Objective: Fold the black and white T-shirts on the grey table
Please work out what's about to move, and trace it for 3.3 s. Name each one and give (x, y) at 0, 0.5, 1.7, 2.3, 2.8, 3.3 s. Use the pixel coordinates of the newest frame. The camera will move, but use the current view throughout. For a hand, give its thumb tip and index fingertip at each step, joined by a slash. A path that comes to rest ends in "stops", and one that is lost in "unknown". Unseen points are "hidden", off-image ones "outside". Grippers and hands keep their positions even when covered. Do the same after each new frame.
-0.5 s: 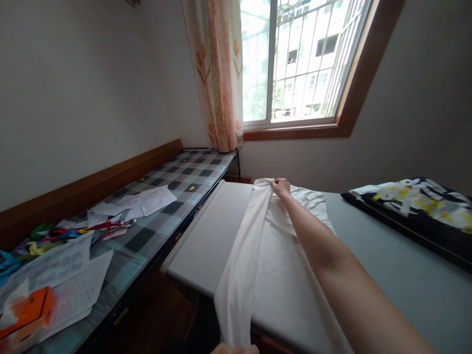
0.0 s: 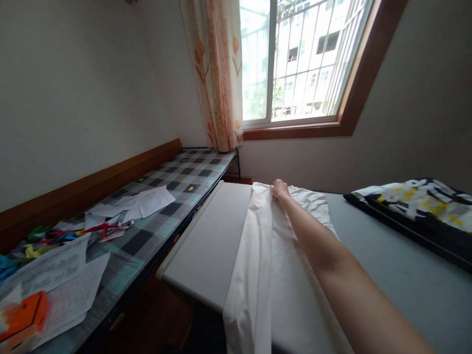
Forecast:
white T-shirt: (274, 254) (280, 253) (283, 254) (294, 259) (297, 256) (294, 253)
right hand: (271, 186)/(272, 185) (271, 189)/(272, 189) (322, 203)/(325, 204) (329, 198)/(335, 196) (334, 212)/(336, 209) (342, 218)/(340, 218)

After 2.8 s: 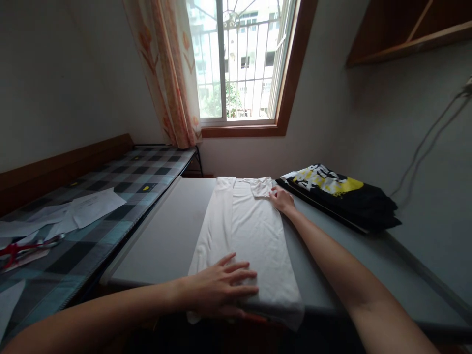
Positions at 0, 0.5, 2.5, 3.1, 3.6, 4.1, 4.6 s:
white T-shirt: (245, 231) (243, 230) (228, 236) (233, 233) (230, 234) (230, 224) (227, 228)
left hand: (244, 320)/(262, 291) (293, 320)/(308, 319) (234, 323)/(230, 318) (236, 230)/(237, 214) (215, 289)/(224, 266) (208, 277)/(207, 280) (195, 319)/(196, 304)
right hand: (270, 193)/(271, 191) (274, 197)/(274, 197) (230, 182)/(230, 182) (233, 189)/(235, 184) (234, 209)/(233, 202) (237, 257)/(230, 257) (233, 281)/(227, 275)

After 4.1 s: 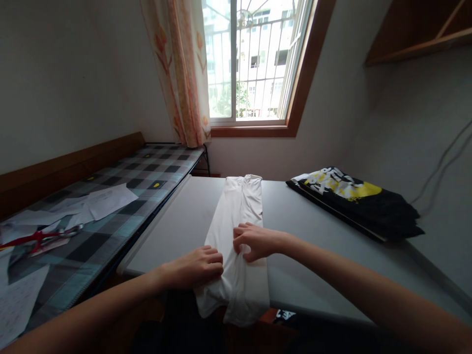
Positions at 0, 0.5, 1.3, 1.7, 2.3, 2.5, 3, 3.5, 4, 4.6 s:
white T-shirt: (240, 224) (237, 226) (234, 234) (231, 240) (228, 243) (229, 242) (230, 239) (229, 243) (237, 237) (237, 237)
left hand: (218, 275)/(217, 278) (204, 314)/(206, 300) (196, 303)/(201, 303) (178, 316)/(179, 325) (168, 312)/(163, 313) (168, 317)/(165, 320) (180, 313)/(172, 301) (183, 328)/(191, 318) (213, 253)/(215, 251) (246, 214)/(245, 202)
right hand: (247, 257)/(240, 256) (243, 280)/(237, 274) (232, 316)/(231, 310) (230, 336)/(226, 334) (226, 332)/(223, 335) (222, 335)/(217, 334) (238, 345)/(242, 342) (236, 327)/(240, 329) (255, 317)/(259, 318) (248, 218)/(246, 205)

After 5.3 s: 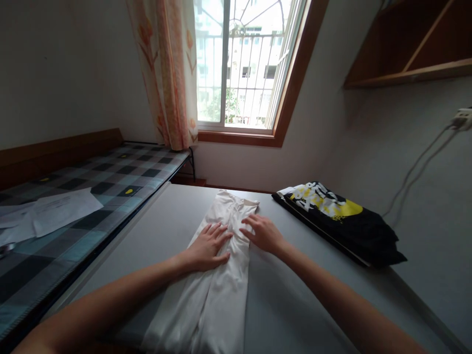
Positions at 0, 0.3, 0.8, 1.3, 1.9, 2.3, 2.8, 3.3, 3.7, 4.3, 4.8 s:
white T-shirt: (218, 265) (221, 260) (224, 262) (223, 261) (228, 249) (228, 249) (230, 253) (231, 256) (230, 260) (231, 268) (232, 273)
left hand: (230, 252)/(233, 236) (244, 241)/(245, 231) (243, 242)/(246, 231) (240, 238)/(238, 227) (224, 219)/(224, 209) (223, 216)/(221, 215) (229, 223)/(227, 221) (219, 215)/(217, 218) (221, 224)/(222, 224) outside/(225, 308) outside/(235, 336)
right hand: (243, 229)/(242, 223) (255, 204)/(254, 201) (253, 197)/(251, 199) (235, 202)/(235, 198) (235, 193)/(236, 192) (235, 198)/(237, 194) (227, 204)/(231, 195) (233, 213)/(234, 205) (232, 231)/(231, 223) (277, 347)/(249, 309) outside

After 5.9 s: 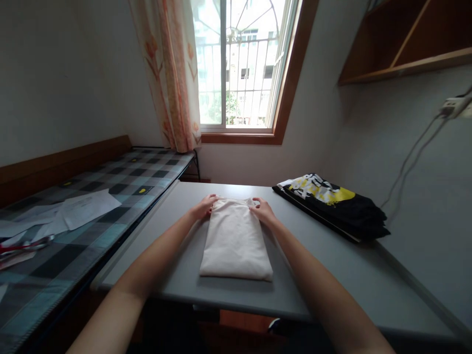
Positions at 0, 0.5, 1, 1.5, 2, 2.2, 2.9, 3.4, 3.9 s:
white T-shirt: (235, 239) (235, 236) (234, 236) (235, 236) (237, 241) (241, 258) (244, 268) (250, 231) (317, 159)
left hand: (222, 200)/(220, 198) (219, 200)/(218, 194) (214, 197)/(213, 191) (235, 209)/(234, 201) (232, 212)/(228, 202) (237, 225)/(233, 212) (231, 222)/(227, 217) (236, 189)/(236, 187) (322, 172)/(325, 172)
right hand: (250, 208)/(250, 200) (253, 205)/(248, 202) (255, 204)/(251, 201) (241, 210)/(244, 203) (242, 217)/(247, 207) (248, 231)/(252, 218) (259, 226)/(254, 215) (271, 193)/(268, 189) (368, 160)/(361, 158)

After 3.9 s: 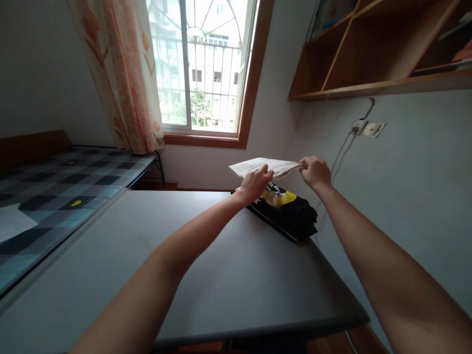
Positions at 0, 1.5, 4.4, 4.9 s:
white T-shirt: (265, 166) (274, 197) (261, 202) (260, 203)
folded black printed T-shirt pile: (284, 208) (284, 208) (265, 222) (267, 218)
left hand: (266, 179)/(269, 179) (265, 258)/(263, 257) (258, 248)/(256, 218) (255, 232)/(264, 227)
right hand: (302, 168)/(298, 166) (280, 207)/(281, 198) unknown

